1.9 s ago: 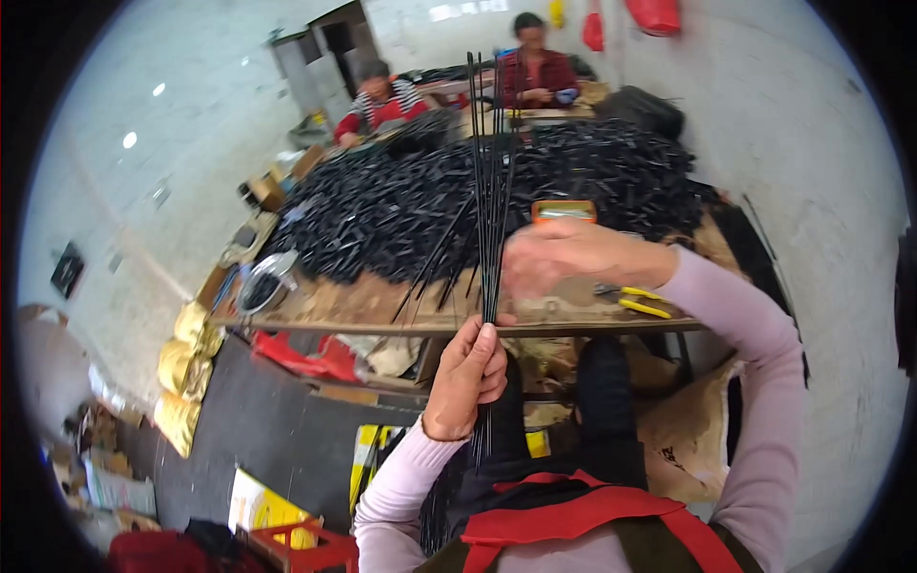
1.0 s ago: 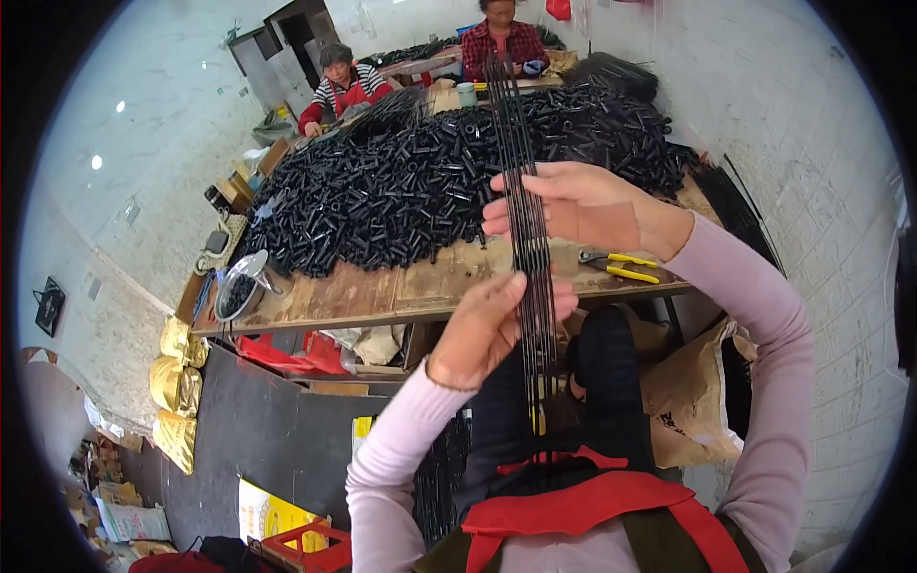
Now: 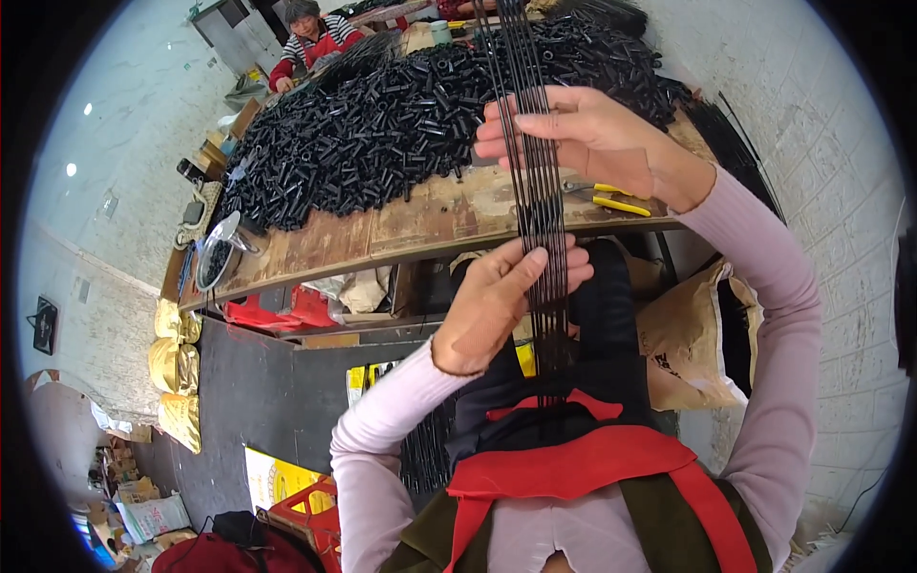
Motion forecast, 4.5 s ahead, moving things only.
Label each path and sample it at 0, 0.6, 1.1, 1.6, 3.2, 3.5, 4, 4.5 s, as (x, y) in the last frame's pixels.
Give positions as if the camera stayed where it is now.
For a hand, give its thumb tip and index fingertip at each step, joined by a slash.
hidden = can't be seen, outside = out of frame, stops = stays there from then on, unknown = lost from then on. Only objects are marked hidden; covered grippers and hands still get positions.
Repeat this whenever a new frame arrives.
bundle of black umbrella ribs: (542, 212) (528, 224) (531, 187) (524, 219) (518, 160) (518, 190) (520, 201) (519, 201)
thin silver wire: hidden hidden hidden hidden hidden (521, 122) (519, 147) (521, 151)
left hand: (540, 251)/(563, 240) (524, 234)/(555, 231) (473, 183)/(521, 173) (473, 175)/(481, 170) (530, 194)/(534, 164) (518, 165)/(519, 144) stops
right hand: (521, 121)/(487, 119) (518, 160)/(479, 165) (524, 189)/(505, 180) (516, 246)/(506, 243) (526, 108)/(526, 108) (558, 135)/(532, 119) (582, 166)/(529, 136) (577, 163)/(538, 135)

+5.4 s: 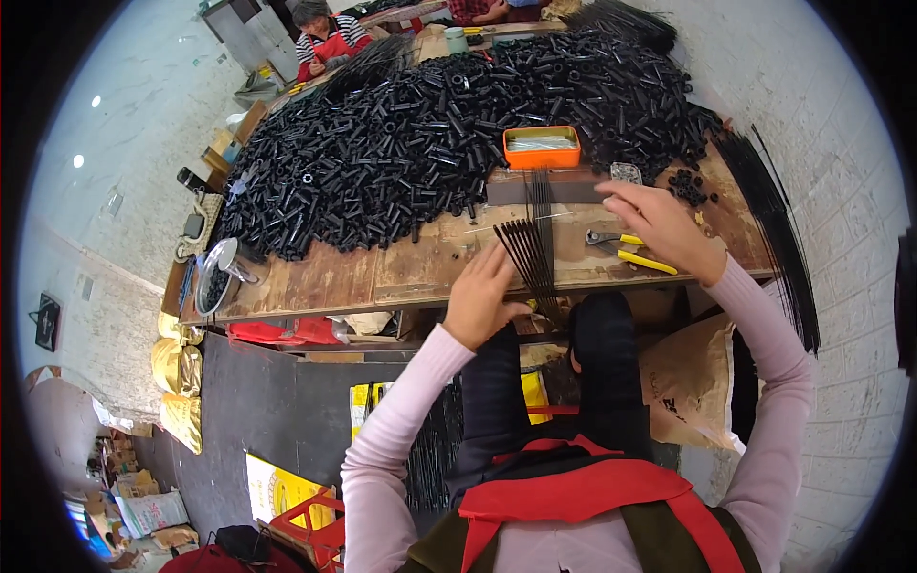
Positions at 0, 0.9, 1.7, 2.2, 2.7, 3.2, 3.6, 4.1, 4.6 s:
bundle of black umbrella ribs: (540, 261) (540, 236) (540, 239) (542, 238) (542, 237) (542, 236) (539, 241) (542, 263) (538, 276)
thin silver wire: (533, 219) (567, 325) (534, 297) (537, 295) (548, 293) (560, 291) (534, 269) (543, 367) (524, 416)
left hand: (534, 309)/(530, 246) (534, 302)/(576, 263) (548, 312)/(567, 258) (548, 310)/(568, 257) unknown
right hand: (614, 208)/(602, 194) (550, 136)/(548, 137) (575, 189)/(555, 175) (564, 178)/(553, 170) (568, 173)/(568, 171) (541, 147)/(540, 145) (539, 139)/(539, 139) (549, 141)/(547, 141) (571, 181)/(569, 178)

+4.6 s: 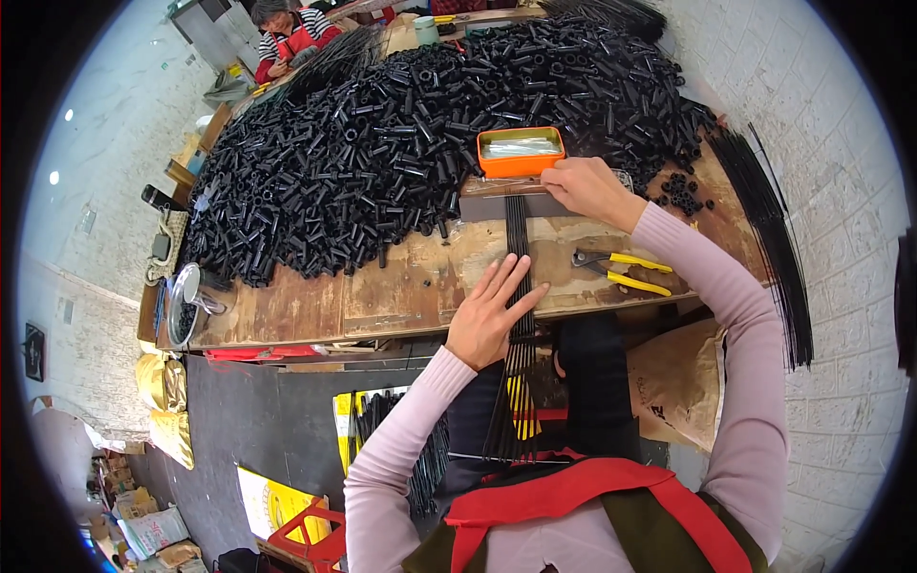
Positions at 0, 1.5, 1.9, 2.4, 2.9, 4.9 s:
bundle of black umbrella ribs: (520, 308) (517, 308) (518, 308) (599, 156) (562, 220) (524, 390)
thin silver wire: (509, 460) (511, 467) (533, 423) hidden hidden hidden
left hand: (504, 319)/(546, 285) (505, 319)/(546, 285) (489, 303)/(507, 250) (541, 212)/(563, 195) (562, 325)/(559, 325) (534, 341)/(547, 325)
right hand: (555, 188)/(553, 184) (536, 186)/(531, 176) (570, 303)/(527, 250) (582, 201)/(564, 213) (673, 143)/(638, 8) (540, 369)/(533, 347)

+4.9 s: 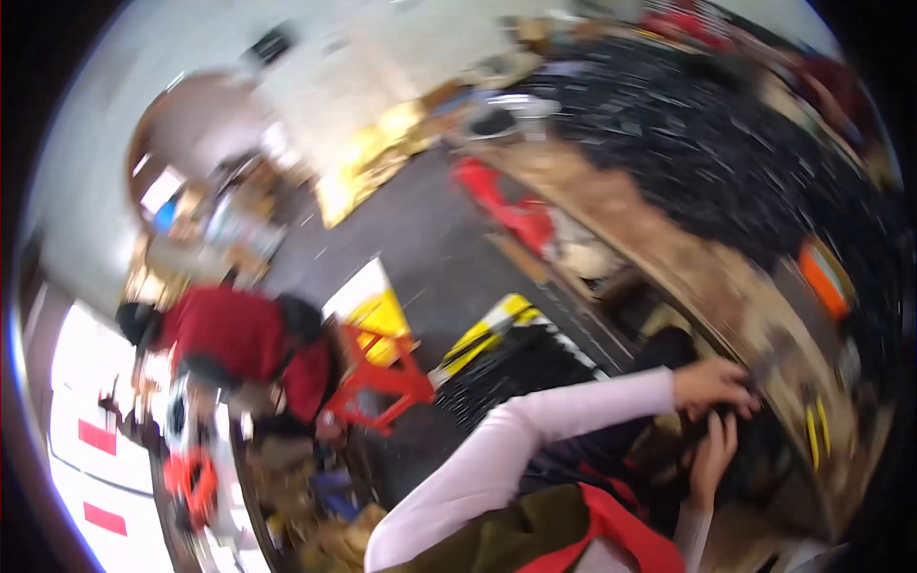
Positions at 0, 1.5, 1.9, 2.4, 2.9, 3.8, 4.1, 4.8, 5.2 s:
bundle of black umbrella ribs: (695, 427) (655, 500) (656, 503) (654, 507) (654, 497) (681, 477) (679, 478) (671, 491) (648, 500)
thin silver wire: hidden (733, 434) (731, 435) (728, 436) (722, 430) (731, 413) (731, 410) (738, 421) (718, 424)
thin silver wire: hidden (740, 439) (735, 438) (733, 442) (726, 437) (743, 416) (743, 415) (745, 428) (721, 431)
small black plastic notch cap: hidden hidden hidden hidden hidden hidden (779, 179) (750, 312) (692, 383)
black plastic runner tube: hidden hidden hidden hidden hidden hidden (772, 183) (731, 306) (660, 384)
left hand: (742, 399)/(752, 398) (721, 436)/(730, 434) (721, 442)/(728, 439) (725, 447)/(735, 446) (691, 414)/(699, 414) (779, 230)/(781, 234) (773, 202)/(777, 200) (747, 328)/(744, 318) (690, 383)/(687, 383)
right hand: (706, 427)/(713, 408) (770, 437)/(767, 422) (750, 473)/(755, 460) (673, 490)/(679, 471) (675, 460)/(677, 452) (690, 444)/(689, 438) (691, 443)/(689, 439) (692, 452)/(690, 447) (673, 457)/(672, 450)

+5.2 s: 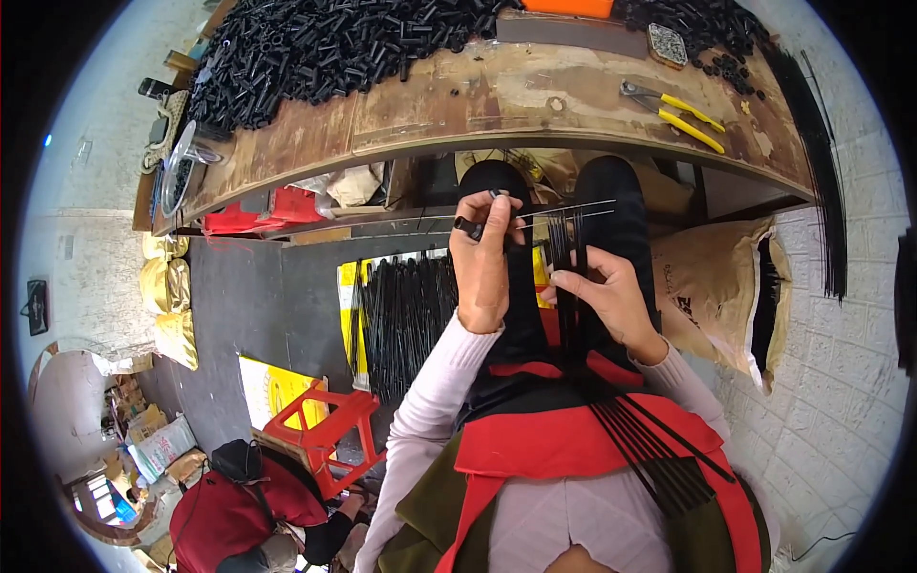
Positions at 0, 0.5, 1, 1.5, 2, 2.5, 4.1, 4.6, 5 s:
small black plastic notch cap: (500, 196) (508, 203) (518, 202) (525, 205) (527, 212) (532, 216) (530, 217) (536, 210) (531, 220)
black plastic runner tube: (468, 228) (469, 229) (476, 224) (482, 220) (478, 222) (476, 244) (489, 240) (490, 226) (507, 174)
left hand: (496, 199)/(498, 199) (505, 210)/(512, 205) (518, 207)/(520, 200) (523, 209)/(522, 205) (521, 214)/(517, 218) (534, 240)/(528, 212) (521, 235)/(531, 223) (526, 217)/(542, 189) (553, 190)/(574, 164)
right hand: (558, 275)/(552, 268) (554, 278)/(546, 272) (559, 283)/(551, 276) (558, 280)/(550, 269) (556, 282)/(551, 269) (553, 286)/(550, 270) (557, 268)/(543, 253) (560, 264)/(540, 240) (556, 261)/(541, 245)

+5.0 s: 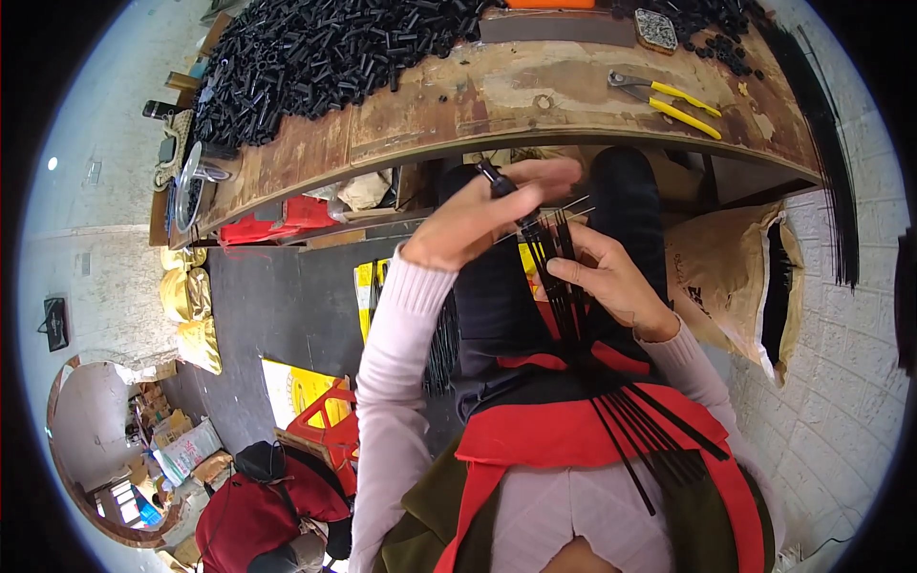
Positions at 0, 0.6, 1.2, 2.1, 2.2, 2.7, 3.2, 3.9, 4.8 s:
black plastic runner tube: (496, 180) (515, 178) (523, 181) (511, 191) (511, 189) (509, 191) (508, 191) (513, 206) (497, 191)
left hand: (538, 195)/(565, 164) (512, 195)/(514, 175) (520, 196)/(524, 173) (524, 235)/(485, 169) (525, 236)/(491, 170) (521, 239)/(483, 179) (517, 234)/(481, 174) (516, 252)/(501, 188) (512, 246)/(505, 210)
right hand: (551, 262)/(537, 246) (554, 264)/(535, 231) (560, 260)/(540, 231) (552, 264)/(532, 235) (552, 263)/(533, 233) (550, 263)/(531, 245) (550, 262)/(527, 233) (550, 269)/(525, 241) (541, 257)/(517, 233)

